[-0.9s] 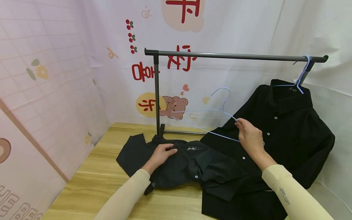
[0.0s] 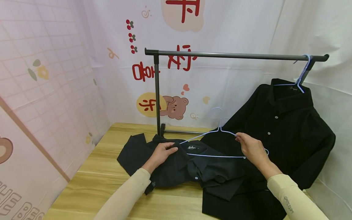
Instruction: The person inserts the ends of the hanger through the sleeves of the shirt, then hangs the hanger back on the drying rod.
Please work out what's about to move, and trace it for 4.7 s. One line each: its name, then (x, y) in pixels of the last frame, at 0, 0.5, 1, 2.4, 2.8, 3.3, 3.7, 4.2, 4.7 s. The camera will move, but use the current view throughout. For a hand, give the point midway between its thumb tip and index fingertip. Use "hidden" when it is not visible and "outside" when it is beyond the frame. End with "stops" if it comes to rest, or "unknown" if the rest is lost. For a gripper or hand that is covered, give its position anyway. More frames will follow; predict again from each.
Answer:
light blue wire hanger: (219, 134) (196, 142) (188, 145) (208, 147) (209, 146) (212, 143) (216, 141) (218, 140) (219, 140)
dark gray button-up shirt: (180, 166) (182, 167) (181, 167) (184, 164) (184, 164) (184, 162) (185, 161) (185, 160) (182, 159)
left hand: (179, 148) (186, 148) (187, 146) (151, 158) (144, 158) (134, 146) (134, 161) (118, 157) (106, 136)
right hand: (239, 138) (216, 143) (203, 148) (204, 149) (206, 149) (209, 144) (213, 142) (215, 142) (216, 141)

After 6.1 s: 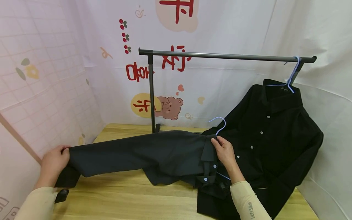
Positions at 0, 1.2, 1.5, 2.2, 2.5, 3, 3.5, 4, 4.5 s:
light blue wire hanger: (215, 139) (212, 139) (208, 138) (199, 138) (191, 140) (184, 140) (176, 134) (173, 131) (172, 129)
left hand: (67, 149) (101, 143) (140, 136) (162, 144) (176, 140) (179, 143) (171, 136) (168, 137) (167, 133)
right hand: (212, 140) (209, 140) (205, 140) (196, 139) (189, 140) (188, 142) (203, 143) (211, 144) (197, 157)

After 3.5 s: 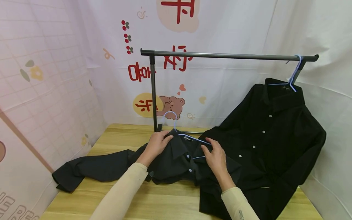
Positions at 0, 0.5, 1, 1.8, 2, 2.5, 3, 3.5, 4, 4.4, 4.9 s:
light blue wire hanger: (178, 134) (175, 130) (173, 129) (175, 129) (171, 127) (171, 127) (170, 127) (169, 132) (169, 133) (171, 133) (175, 130)
left hand: (173, 136) (169, 136) (169, 133) (171, 134) (167, 132) (167, 132) (166, 132) (165, 136) (166, 136) (167, 135) (171, 134)
right hand: (205, 142) (213, 143) (198, 156) (199, 156) (212, 153) (215, 141) (213, 147) (220, 138) (222, 136) (218, 139) (197, 142)

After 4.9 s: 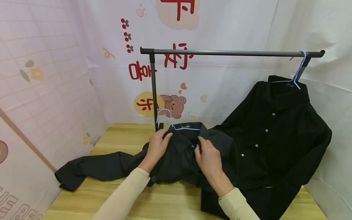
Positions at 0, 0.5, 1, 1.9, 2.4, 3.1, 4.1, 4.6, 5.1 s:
light blue wire hanger: (175, 129) (172, 130) (187, 125) (177, 125) (163, 116) (175, 123) (181, 126) (178, 127) (177, 126)
left hand: (172, 134) (168, 133) (167, 132) (165, 127) (152, 121) (163, 126) (168, 126) stops
right hand: (198, 141) (209, 133) (208, 133) (210, 135) (226, 136) (189, 146) (203, 130) (203, 131) (203, 135)

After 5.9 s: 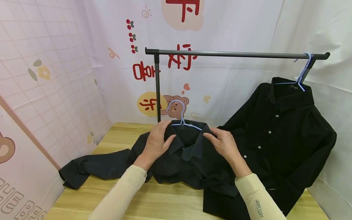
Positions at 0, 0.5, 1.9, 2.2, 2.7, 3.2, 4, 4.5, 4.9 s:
light blue wire hanger: (183, 125) (199, 119) (206, 113) (204, 114) (204, 113) (204, 113) (214, 113) (216, 113) (218, 113)
dark gray button-up shirt: (181, 159) (186, 155) (187, 153) (187, 153) (187, 153) (187, 153) (190, 150) (190, 148) (190, 147)
left hand: (174, 129) (153, 129) (194, 127) (190, 129) (197, 125) (195, 135) (189, 136) (165, 148) (157, 158)
right hand: (207, 136) (221, 133) (222, 134) (221, 135) (220, 133) (220, 133) (227, 132) (229, 134) (230, 133)

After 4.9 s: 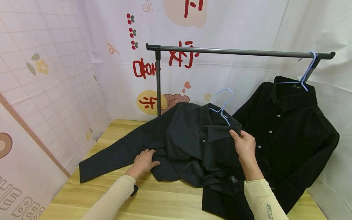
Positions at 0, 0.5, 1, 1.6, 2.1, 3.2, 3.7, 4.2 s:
light blue wire hanger: (221, 112) (227, 114) (239, 121) (246, 122) (253, 118) (252, 118) (251, 123) (256, 124)
dark gray button-up shirt: (191, 147) (194, 146) (198, 148) (200, 147) (205, 145) (204, 146) (202, 150) (201, 153)
left hand: (157, 157) (155, 156) (151, 155) (153, 159) (139, 145) (159, 183) (110, 175) (133, 147)
right hand: (232, 132) (237, 135) (245, 143) (247, 144) (255, 143) (253, 143) (251, 145) (256, 148)

